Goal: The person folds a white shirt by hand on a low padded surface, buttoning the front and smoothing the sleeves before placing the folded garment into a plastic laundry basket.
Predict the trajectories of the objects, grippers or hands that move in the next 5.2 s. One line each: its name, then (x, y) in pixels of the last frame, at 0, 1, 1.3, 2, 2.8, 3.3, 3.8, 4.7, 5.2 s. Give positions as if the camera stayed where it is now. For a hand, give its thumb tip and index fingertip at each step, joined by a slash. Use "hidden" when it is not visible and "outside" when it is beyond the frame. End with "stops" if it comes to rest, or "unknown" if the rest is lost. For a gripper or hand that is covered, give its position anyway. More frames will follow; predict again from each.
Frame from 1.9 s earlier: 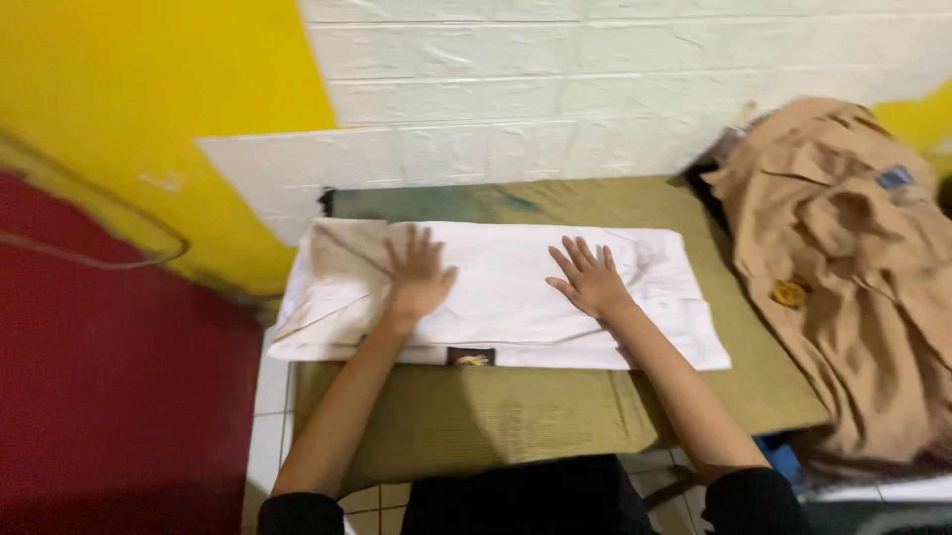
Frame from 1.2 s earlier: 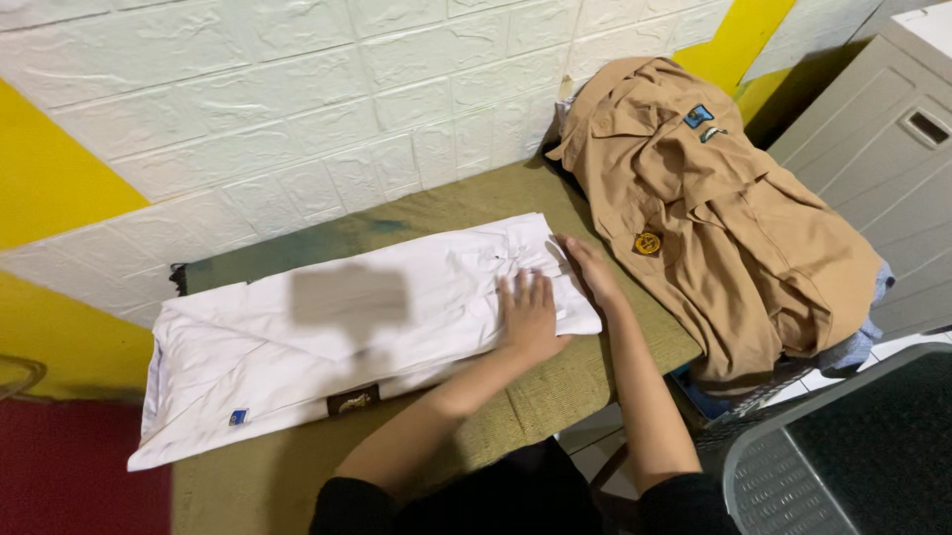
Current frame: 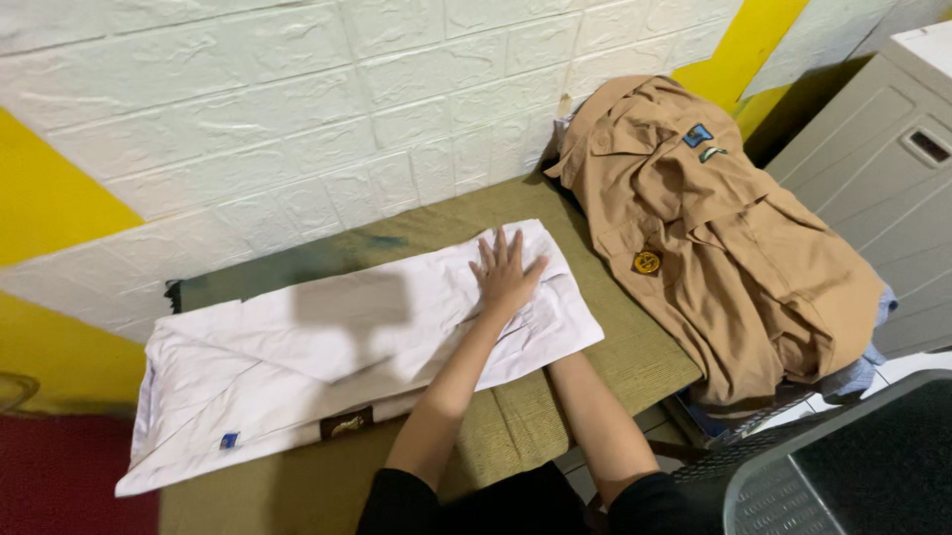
white collared shirt: (364, 345) (521, 299) (525, 296) (446, 292) (436, 296) (424, 291) (423, 301) stops
left hand: (545, 261)/(517, 232) (725, 212)/(693, 185) (694, 201)/(661, 176) (343, 247)/(360, 239) (323, 268)/(332, 264) (358, 260)/(358, 247) (386, 279)/(377, 259) stops
right hand: (534, 260)/(508, 249) (719, 226)/(706, 206) (702, 220)/(678, 195) (360, 259)/(373, 238) (325, 284)/(338, 258) (347, 275)/(348, 253) (484, 364)/(485, 305) (470, 281)/(491, 257) (447, 288)/(481, 254)

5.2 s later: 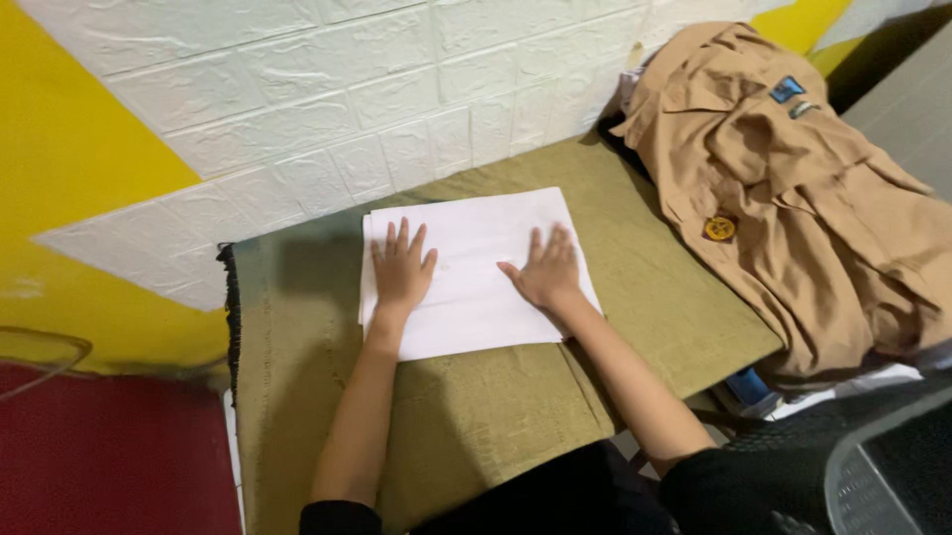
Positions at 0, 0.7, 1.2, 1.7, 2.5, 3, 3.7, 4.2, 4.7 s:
white collared shirt: (476, 273) (479, 277) (472, 269) (470, 272) (375, 99) (451, 285) (454, 291) (463, 310) (464, 299)
left hand: (435, 252)/(423, 225) (437, 249)/(430, 225) (501, 294)/(477, 238) (571, 325)/(574, 293) (190, 35)/(192, 0) (379, 388)/(368, 360) (386, 382)/(373, 380) (393, 409)/(353, 392) (450, 308)/(421, 275)
right hand: (499, 259)/(535, 225) (532, 204)/(535, 184) (539, 203)/(545, 191) (553, 205)/(555, 207) (501, 4)/outside (549, 325)/(556, 328) (557, 328)/(551, 311) (572, 335)/(577, 310) (483, 285)/(486, 252)

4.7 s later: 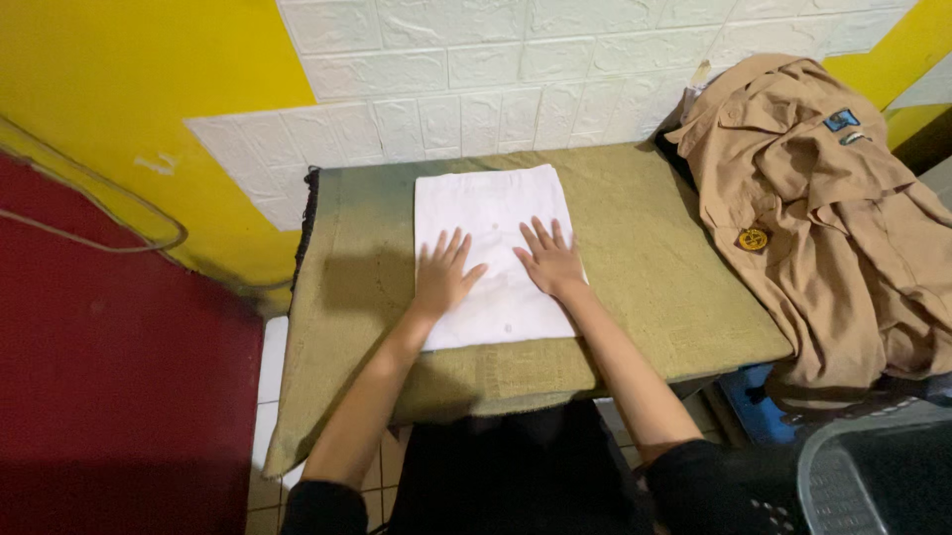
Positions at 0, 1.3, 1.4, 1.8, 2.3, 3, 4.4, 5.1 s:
white collared shirt: (497, 260) (498, 280) (496, 271) (489, 258) (493, 262) (499, 251) (495, 176) (489, 253)
left hand: (484, 264)/(463, 233) (452, 224)/(431, 199) (462, 233)/(432, 203) (455, 280)/(431, 250) (445, 294)/(423, 270) (422, 280)/(423, 257) (416, 246)/(428, 236) (426, 360)/(427, 341)
right hand: (516, 249)/(524, 224) (524, 216)/(533, 195) (516, 226)/(530, 202) (534, 275)/(540, 245) (515, 302)/(519, 268) (436, 272)/(439, 260) (594, 228)/(596, 212) (580, 297)/(587, 286)

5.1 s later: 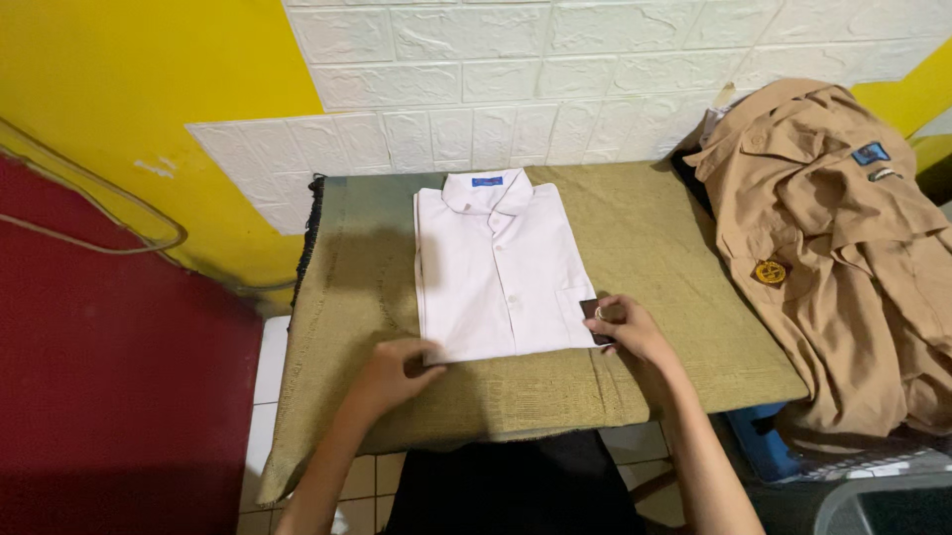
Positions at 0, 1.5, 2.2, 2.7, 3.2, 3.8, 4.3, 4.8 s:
white collared shirt: (501, 267) (501, 266) (503, 273) (499, 278) (496, 279) (504, 282) (512, 259) (491, 249)
left hand: (432, 375)/(433, 356) (514, 289)/(498, 253) (473, 236)/(462, 209) (481, 229)/(461, 208) (424, 213)/(404, 203) (445, 243)/(424, 250) (443, 215)/(453, 212) (425, 259)/(412, 257)
right hand: (592, 317)/(600, 306) (516, 274)/(509, 240) (534, 226)/(542, 215) (512, 215)/(520, 198) (538, 212)/(551, 196) (551, 234)/(566, 215) (580, 219)/(581, 220) (560, 200)/(575, 189)

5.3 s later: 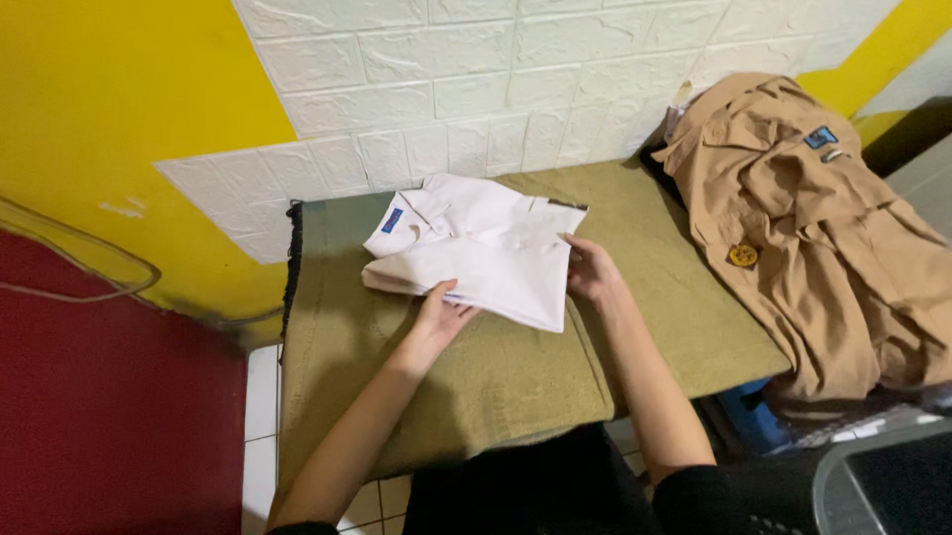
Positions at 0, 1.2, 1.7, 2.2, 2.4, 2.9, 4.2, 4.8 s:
white collared shirt: (483, 250) (580, 267) (757, 287) outside outside outside outside outside
left hand: (454, 282)/(462, 277) (552, 238)/(581, 226) (673, 242)/(706, 241) (935, 292)/outside outside (918, 480)/(910, 467) (852, 480)/(865, 471) (860, 505)/(853, 472)
right hand: (570, 236)/(557, 238) (652, 256)/(632, 243) (891, 342)/(854, 310) outside outside outside outside outside

